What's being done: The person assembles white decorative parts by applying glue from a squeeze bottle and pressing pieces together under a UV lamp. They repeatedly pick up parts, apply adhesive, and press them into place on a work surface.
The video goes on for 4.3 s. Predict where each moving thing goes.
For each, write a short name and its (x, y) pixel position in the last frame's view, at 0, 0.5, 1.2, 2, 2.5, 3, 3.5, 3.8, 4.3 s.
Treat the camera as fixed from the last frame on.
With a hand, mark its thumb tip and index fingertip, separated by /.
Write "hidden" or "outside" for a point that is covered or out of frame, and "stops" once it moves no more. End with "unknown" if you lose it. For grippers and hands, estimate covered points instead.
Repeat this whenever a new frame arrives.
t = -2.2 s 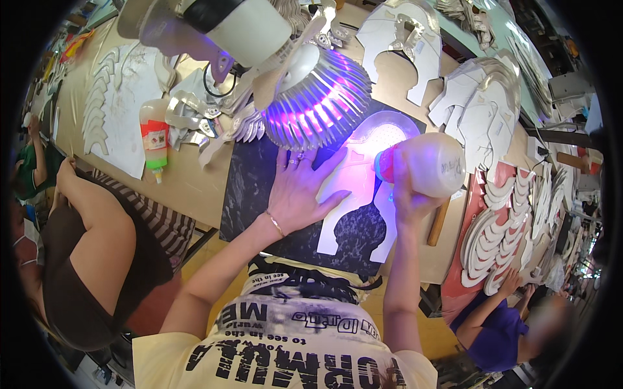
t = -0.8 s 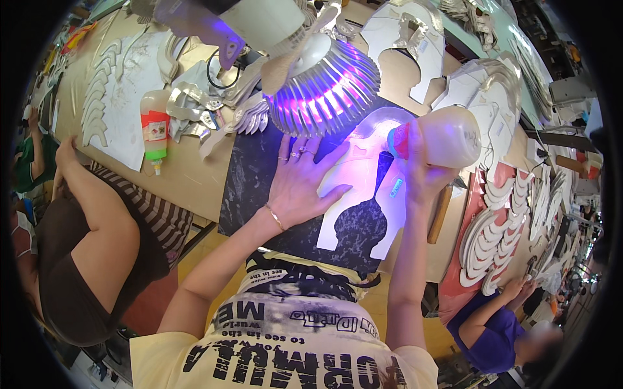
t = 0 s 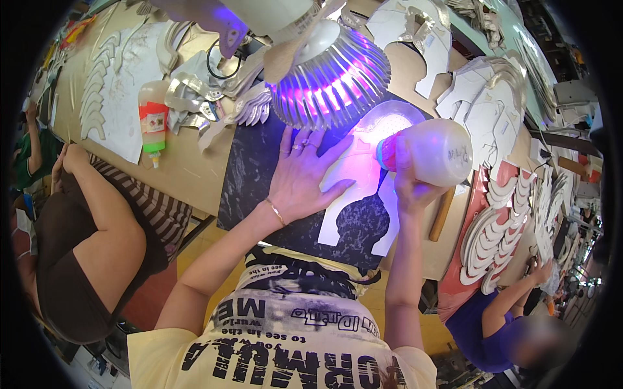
glue squeeze bottle with red label and blue cap: (426, 153) (425, 161) (421, 183) (452, 146) (449, 153) (440, 125) (436, 127) (454, 134) (441, 128)
right hand: (395, 141)/(416, 134) (396, 151)/(417, 142) (384, 174)/(405, 163) (426, 132)/(447, 132) (446, 140)/(453, 135) (406, 122)/(425, 116) (402, 124)/(421, 117) (423, 126)/(439, 120) (407, 125)/(431, 114)

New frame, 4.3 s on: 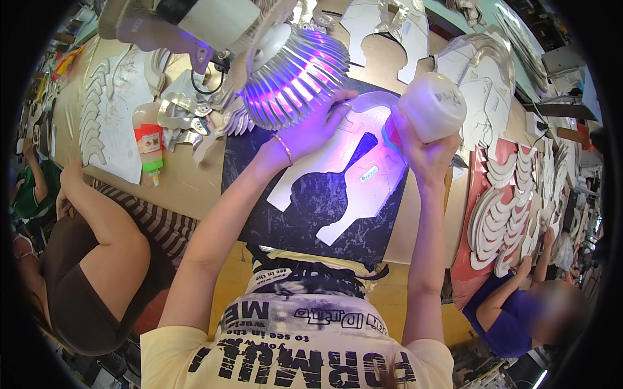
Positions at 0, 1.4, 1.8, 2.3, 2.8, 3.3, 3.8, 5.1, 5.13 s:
glue squeeze bottle with red label and blue cap: (426, 112) (398, 164) (427, 157) (422, 140) (405, 171) (430, 174) (433, 190) (485, 201) (486, 198)
left hand: (349, 109)/(356, 96) (349, 110)/(356, 97) (348, 113)/(353, 100) (334, 131)/(336, 113) (333, 131)/(335, 113) (334, 131)/(335, 114) (326, 137)/(329, 118) (241, 107)/(238, 87) (238, 105)/(236, 82)
right hand: (392, 114)/(415, 99) (359, 168)/(379, 146) (412, 146)/(435, 136) (390, 137)/(409, 127) (367, 174)/(385, 157) (406, 168)/(429, 153) (421, 188)/(433, 175) (473, 195)/(493, 191) (479, 192)/(496, 189)

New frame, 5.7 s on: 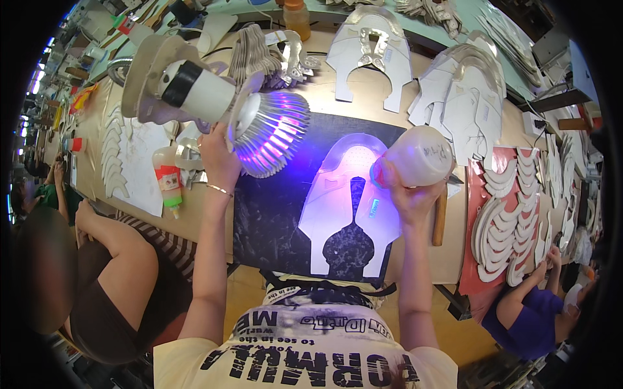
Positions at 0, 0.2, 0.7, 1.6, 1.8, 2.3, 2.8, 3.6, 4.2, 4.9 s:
glue squeeze bottle with red label and blue cap: (414, 159) (408, 160) (463, 208) (472, 221) stops
small silver U-shaped eyelet trim: (201, 148) (199, 152) (208, 151) (314, 246) (340, 263) (347, 226) (349, 192) (348, 189) stops
left hand: (240, 138)/(234, 126) (240, 132)/(235, 120) (226, 137)/(221, 131) (307, 271)/(319, 256) (331, 264)/(340, 255) (338, 223)/(338, 219) (341, 193)/(336, 184) (339, 191)/(335, 187) (339, 193)/(343, 183) (345, 188)/(353, 176)
right hand: (377, 167)/(435, 140) (371, 168)/(431, 136) (455, 202)/(473, 193) (395, 196)/(404, 183) (359, 261)/(358, 237) (356, 220)/(356, 219) (364, 193)/(369, 186) (359, 185)/(366, 185) (361, 184)/(368, 185) (362, 188)/(363, 173)

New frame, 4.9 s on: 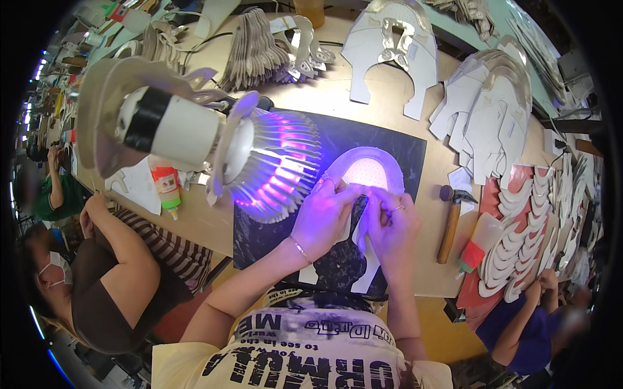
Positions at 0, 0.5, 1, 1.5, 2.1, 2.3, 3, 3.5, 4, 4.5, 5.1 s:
white U-shaped shoe upper: (358, 205) (359, 205) (341, 220) (336, 216) (335, 215) (336, 213) (335, 214) (334, 214) (333, 216) (330, 218) (328, 220)
small silver U-shaped eyelet trim: (359, 196) (361, 191) (359, 220) (354, 214) (352, 214) (352, 211) (353, 214) (357, 213) (360, 213) (352, 214) (349, 213)
left hand: (354, 199)/(364, 187) (353, 203)/(346, 187) (343, 204)/(339, 188) (343, 231)/(357, 214) (354, 220)/(351, 212) (347, 217)/(340, 208) (340, 220)/(332, 216) (338, 225)/(343, 205) (340, 226)/(344, 205) (326, 230)/(328, 215) (323, 224)/(313, 218)
right hand: (372, 201)/(375, 184) (389, 190)/(386, 172) (373, 239)/(387, 222) (353, 233)/(362, 211) (352, 235)/(359, 209) (352, 235)/(359, 210) (353, 232)/(359, 204) (353, 227)/(360, 202) (351, 229)/(362, 203) (343, 232)/(341, 204) (338, 229)/(344, 202)

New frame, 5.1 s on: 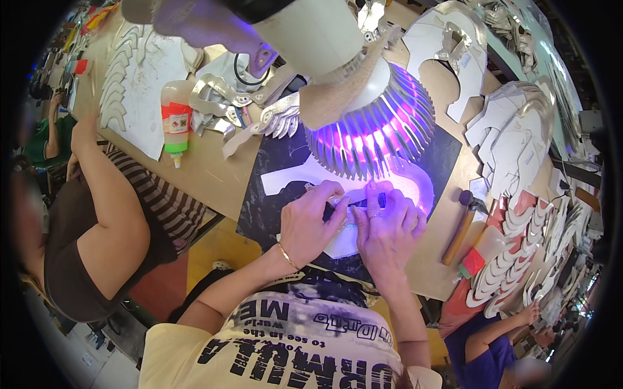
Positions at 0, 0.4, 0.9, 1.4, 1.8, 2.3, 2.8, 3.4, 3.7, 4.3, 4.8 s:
white U-shaped shoe upper: (352, 198) (353, 199) (350, 197) (351, 195) (353, 196) (353, 188) (360, 197) (385, 159) (376, 166) (378, 183) (377, 188)
small silver U-shaped eyelet trim: (372, 195) (369, 197) (367, 196) (369, 198) (384, 198) (379, 192) (380, 195) (380, 195) (362, 165) (364, 198) (361, 200)
left hand: (347, 201)/(338, 193) (348, 203)/(336, 196) (329, 222)/(332, 197) (329, 218)/(331, 192) (325, 217)/(330, 192) (323, 216)/(329, 190) (361, 163)/(365, 135) (345, 195)/(346, 187) (331, 166)/(327, 143) (350, 194)/(351, 165) (354, 189)/(351, 166)
right hand: (359, 210)/(371, 183) (352, 218)/(362, 192) (349, 220)/(363, 194) (344, 224)/(357, 197) (328, 230)/(338, 204) (324, 227)/(339, 204) (385, 227)/(419, 210) (439, 178)/(455, 157) (391, 154)/(396, 133) (385, 202)/(381, 185) (371, 193)/(380, 187)

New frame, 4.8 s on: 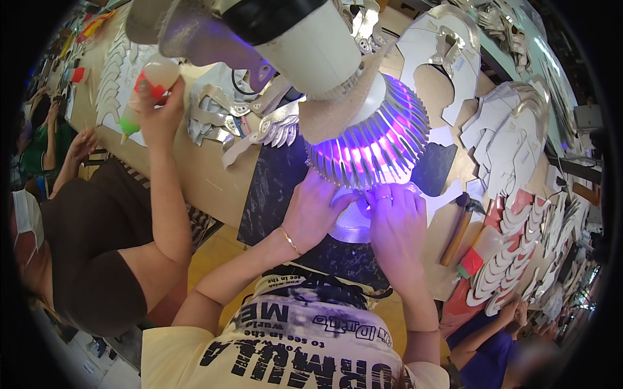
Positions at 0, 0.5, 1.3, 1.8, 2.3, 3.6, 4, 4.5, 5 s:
white U-shaped shoe upper: (375, 194) (374, 193) (382, 189) (382, 190) (384, 190) (388, 185) (387, 180) stops
small silver U-shaped eyelet trim: (360, 205) (359, 204) (366, 207) (364, 208) (366, 207) (376, 202) (378, 200) stops
left hand: (352, 195)/(350, 174) (351, 198)/(351, 173) (345, 210)/(351, 189) (344, 211)/(350, 190) (347, 212)/(353, 189) (365, 214)/(381, 182) (369, 213)/(389, 180) (381, 218)/(391, 182) (380, 216)/(389, 180)
right hand: (369, 199)/(378, 193) (366, 190)/(374, 190) (381, 190)/(391, 189) (381, 188)/(387, 188) (380, 182)/(392, 174) (409, 181)/(415, 175) (408, 180)/(413, 174) (404, 184)/(406, 177) (400, 191)/(406, 174)

